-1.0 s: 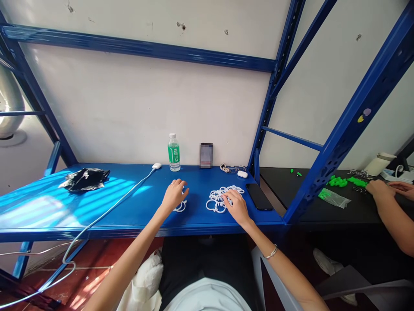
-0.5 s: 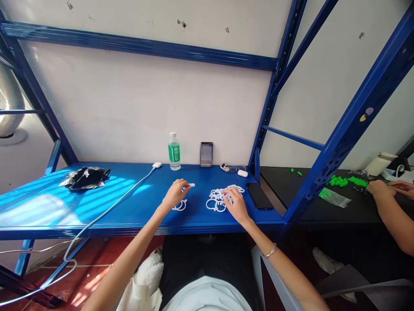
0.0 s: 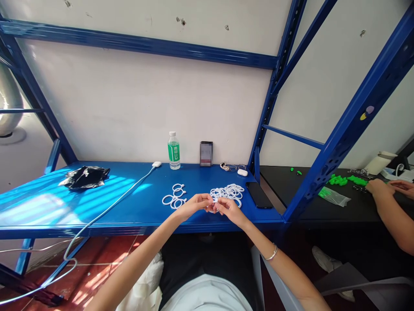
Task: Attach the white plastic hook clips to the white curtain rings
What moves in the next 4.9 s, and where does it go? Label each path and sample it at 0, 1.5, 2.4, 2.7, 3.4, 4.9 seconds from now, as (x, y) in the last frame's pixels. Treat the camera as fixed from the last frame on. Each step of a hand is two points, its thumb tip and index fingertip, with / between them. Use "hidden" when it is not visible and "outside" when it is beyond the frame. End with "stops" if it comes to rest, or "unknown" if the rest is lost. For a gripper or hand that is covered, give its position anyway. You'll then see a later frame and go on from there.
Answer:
white curtain ring: (179, 194) (179, 194) (202, 197) (209, 203) (213, 205) hidden
left hand: (214, 200)/(213, 205) (178, 188)/(179, 189) (201, 191)/(199, 194) (209, 200)/(208, 203) (217, 203)/(214, 209) (195, 191)/(195, 188)
right hand: (215, 203)/(215, 211) (228, 192)/(225, 194) (218, 198)/(217, 200) (217, 199)/(213, 205) (214, 206)/(216, 210) (223, 193)/(220, 192)

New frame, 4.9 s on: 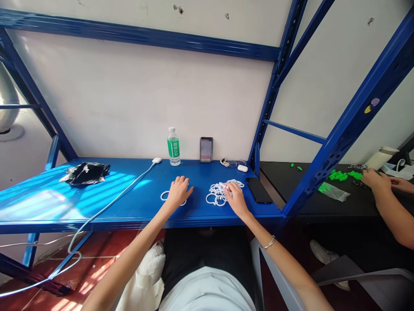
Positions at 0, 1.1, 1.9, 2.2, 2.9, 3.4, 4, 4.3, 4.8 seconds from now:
white curtain ring: hidden (213, 199) (224, 191) hidden hidden hidden hidden hidden hidden
white curtain ring: (182, 200) (182, 200) (182, 200) (182, 200) (206, 201) (212, 200) (215, 199) (229, 188) hidden
left hand: (196, 187)/(196, 183) (214, 193)/(211, 198) (203, 193)/(204, 191) (187, 194)/(182, 194) (208, 195)/(206, 197) (214, 195)/(211, 201) (210, 192)/(205, 201) (199, 194)/(201, 188) (176, 196)/(173, 196)
right hand: (223, 189)/(220, 188) (217, 197)/(215, 203) (222, 190)/(219, 195) (225, 188)/(224, 190) (212, 199)/(210, 197) (215, 197)/(214, 200) (221, 192)/(224, 201) (224, 186)/(224, 190) (226, 186)/(224, 186)

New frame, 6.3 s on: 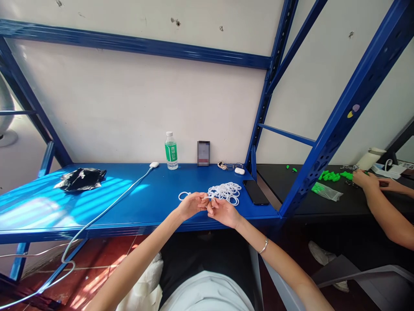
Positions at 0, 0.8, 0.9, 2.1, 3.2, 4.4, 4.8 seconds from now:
white curtain ring: (210, 204) (226, 184) hidden hidden hidden hidden hidden
white curtain ring: (184, 196) (189, 195) (189, 195) (211, 205) (225, 186) hidden hidden
left hand: (206, 193)/(201, 203) (198, 194)/(196, 193) (195, 195)/(192, 194) (212, 196)/(206, 208) (208, 202)/(209, 200) (209, 208)/(207, 204) (208, 209)/(208, 200)
right hand: (215, 199)/(218, 208) (229, 184)/(226, 189) (229, 185)/(226, 189) (213, 200)/(214, 207) (226, 186)/(224, 189) (211, 202)/(207, 199) (211, 204)/(207, 202)

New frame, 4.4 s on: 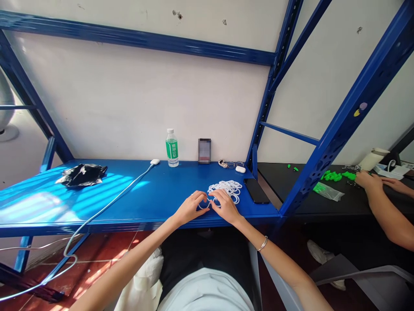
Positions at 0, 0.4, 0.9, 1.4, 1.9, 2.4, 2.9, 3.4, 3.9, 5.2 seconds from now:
left hand: (209, 206)/(207, 202) (209, 206)/(209, 198) (208, 205)/(208, 194) (210, 208)/(207, 199) (209, 205)/(208, 194) stops

